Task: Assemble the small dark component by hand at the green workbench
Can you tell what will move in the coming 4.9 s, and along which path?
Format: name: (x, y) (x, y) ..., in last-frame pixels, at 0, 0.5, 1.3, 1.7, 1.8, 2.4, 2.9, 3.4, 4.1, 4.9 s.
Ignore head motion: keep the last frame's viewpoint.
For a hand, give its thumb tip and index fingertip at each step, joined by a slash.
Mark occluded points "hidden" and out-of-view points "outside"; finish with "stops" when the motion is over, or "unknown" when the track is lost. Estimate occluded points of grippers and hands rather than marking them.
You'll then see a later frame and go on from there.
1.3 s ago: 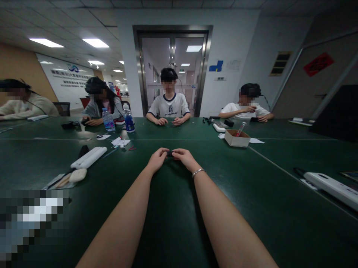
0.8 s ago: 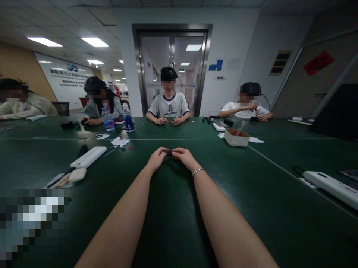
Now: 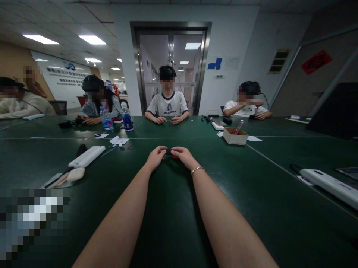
right hand: (170, 152)/(170, 150) (170, 152)/(170, 150) (170, 152)/(170, 150) (170, 152)/(169, 150) (170, 153)/(169, 151) (170, 153)/(169, 151) (170, 153)/(169, 151) (170, 153)/(169, 151) (170, 153)/(169, 151) (165, 162)/(166, 159)

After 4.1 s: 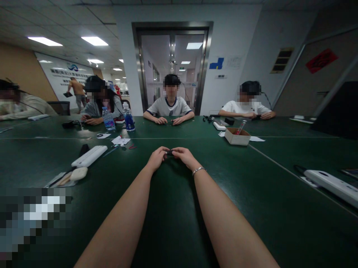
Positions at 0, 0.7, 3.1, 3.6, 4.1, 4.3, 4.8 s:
small dark component with a silver tip: (169, 153) (169, 158) (174, 153) (177, 153) (178, 151) (178, 151) (175, 152)
right hand: (171, 153)/(171, 151) (166, 163)/(167, 159) (170, 157)/(174, 154) (172, 158)/(175, 156) (173, 155)/(175, 153) (173, 155)/(174, 153) (173, 155)/(172, 152)

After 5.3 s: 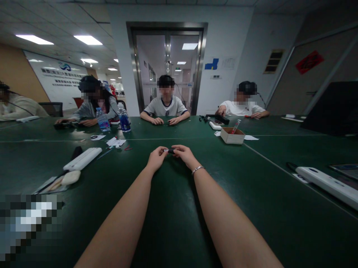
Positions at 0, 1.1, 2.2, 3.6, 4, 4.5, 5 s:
left hand: (167, 152)/(168, 150) (167, 151)/(167, 153) (166, 148)/(166, 158) (166, 147)/(165, 159) (168, 149)/(167, 157) (167, 151)/(168, 149) (168, 152)/(168, 152)

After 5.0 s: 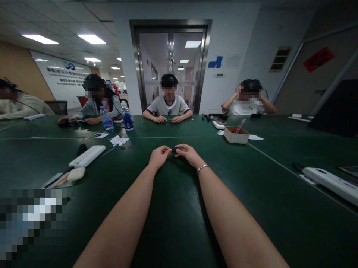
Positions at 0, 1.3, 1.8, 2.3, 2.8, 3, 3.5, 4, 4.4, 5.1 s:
left hand: (171, 150)/(171, 151) (170, 145)/(166, 156) (170, 147)/(169, 157) (171, 149)/(173, 147) (171, 149)/(170, 154) (171, 148)/(169, 156) (170, 147)/(168, 157) (168, 146)/(166, 157) (170, 147)/(170, 153) (172, 150)/(171, 150)

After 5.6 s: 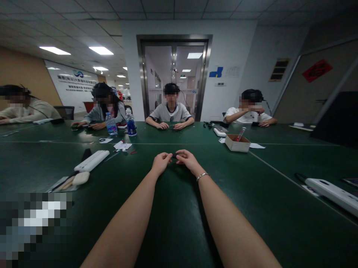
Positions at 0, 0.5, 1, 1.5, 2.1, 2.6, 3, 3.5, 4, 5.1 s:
left hand: (172, 154)/(172, 158) (169, 151)/(169, 159) (165, 149)/(166, 159) (167, 150)/(169, 162) (171, 155)/(171, 156) stops

